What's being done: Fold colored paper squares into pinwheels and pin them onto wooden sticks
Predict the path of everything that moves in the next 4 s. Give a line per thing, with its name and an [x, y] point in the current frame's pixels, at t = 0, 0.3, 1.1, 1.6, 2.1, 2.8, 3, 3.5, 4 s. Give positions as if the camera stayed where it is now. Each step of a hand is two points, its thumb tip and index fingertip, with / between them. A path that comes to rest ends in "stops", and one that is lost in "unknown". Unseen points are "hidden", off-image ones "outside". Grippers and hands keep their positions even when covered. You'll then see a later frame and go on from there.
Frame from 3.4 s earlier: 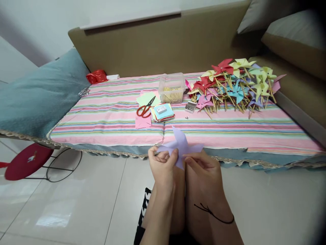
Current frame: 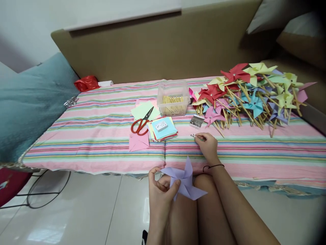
purple paper pinwheel: [184, 182] [184, 185] [195, 207] [202, 233] [204, 238] [202, 235] [202, 237] [204, 234] [207, 235]
small metal pin: hidden [194, 136] [241, 221] outside outside outside outside outside outside
left hand: [180, 178]/[162, 171] [180, 181]/[161, 173] [188, 209]/[159, 194] outside/[161, 223] outside/[165, 224] outside/[164, 223] outside/[163, 223] outside/[165, 227] outside/[168, 227]
right hand: [196, 137]/[195, 137] [194, 136]/[195, 137] [245, 224]/[244, 215] outside outside outside outside outside outside

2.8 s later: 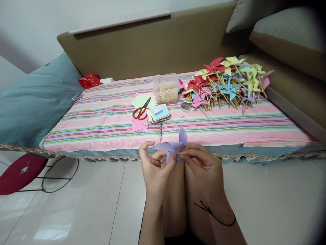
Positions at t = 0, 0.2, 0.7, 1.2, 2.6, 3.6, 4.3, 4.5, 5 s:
purple paper pinwheel: [175, 148] [175, 148] [176, 147] [177, 147] [182, 156] [183, 159] [184, 158] [184, 158] [183, 152]
left hand: [176, 154]/[155, 146] [176, 153]/[155, 145] [177, 154]/[156, 147] [178, 153]/[157, 146] [178, 158]/[158, 148] [180, 158]/[159, 149] [181, 158]/[161, 148] stops
right hand: [182, 154]/[180, 156] [182, 155]/[180, 156] [182, 154]/[181, 155] [183, 154]/[182, 154] [183, 159]/[199, 139] [183, 159]/[200, 140] [185, 155]/[200, 136] [185, 156]/[199, 136] [185, 157]/[202, 131]

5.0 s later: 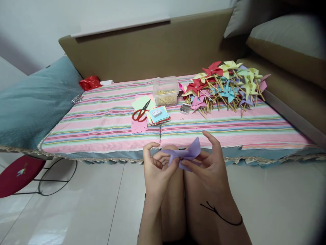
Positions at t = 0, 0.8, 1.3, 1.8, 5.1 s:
right hand: [184, 159]/[201, 134] [186, 160]/[198, 137] [184, 161]/[195, 137] [184, 156]/[195, 138] [168, 86]/[166, 90]

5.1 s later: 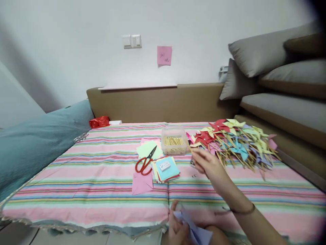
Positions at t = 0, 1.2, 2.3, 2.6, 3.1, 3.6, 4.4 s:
wooden stick: [193, 150] outside outside outside outside outside outside

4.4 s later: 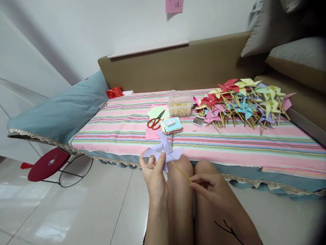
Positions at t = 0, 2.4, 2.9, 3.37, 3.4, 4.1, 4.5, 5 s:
purple paper pinwheel: [163, 153] [256, 62] [247, 72] [239, 79] stops
wooden stick: [182, 172] [260, 81] hidden hidden hidden hidden hidden hidden
small white labeled box: [171, 123] [171, 123] [171, 123] [171, 123] [171, 123] [168, 122] [158, 117] [168, 120]
light blue paper square: [173, 125] [173, 125] [173, 125] [173, 125] [173, 125] [171, 124] [171, 124] [193, 115]
right hand: [190, 182]/[187, 184] [257, 92]/[253, 97] unknown

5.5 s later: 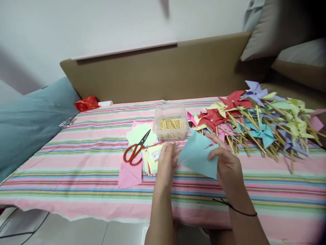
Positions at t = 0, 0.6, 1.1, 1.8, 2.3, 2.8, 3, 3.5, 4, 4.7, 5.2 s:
light blue paper square: [199, 154] [194, 149] [193, 147] [193, 152] [192, 153] [194, 168] [195, 174] [198, 170] [196, 174] [194, 166] [190, 161]
left hand: [169, 141]/[176, 143] [196, 151]/[187, 143] [194, 152]/[186, 143] [195, 150]/[183, 143] [196, 150]/[181, 142] [187, 145]/[184, 143] [190, 148]/[192, 156] [199, 158]/[193, 150] [198, 165]/[190, 160] [193, 151]/[184, 149] [192, 152]/[180, 143]
right hand: [208, 153]/[209, 160] [215, 148]/[215, 133] [203, 155]/[201, 154] [196, 151]/[199, 151] [197, 151]/[206, 140] [197, 164]/[201, 146] [195, 170]/[196, 151] [198, 164]/[200, 147] [195, 167]/[196, 149] [197, 160]/[200, 146] [193, 156]/[200, 144]

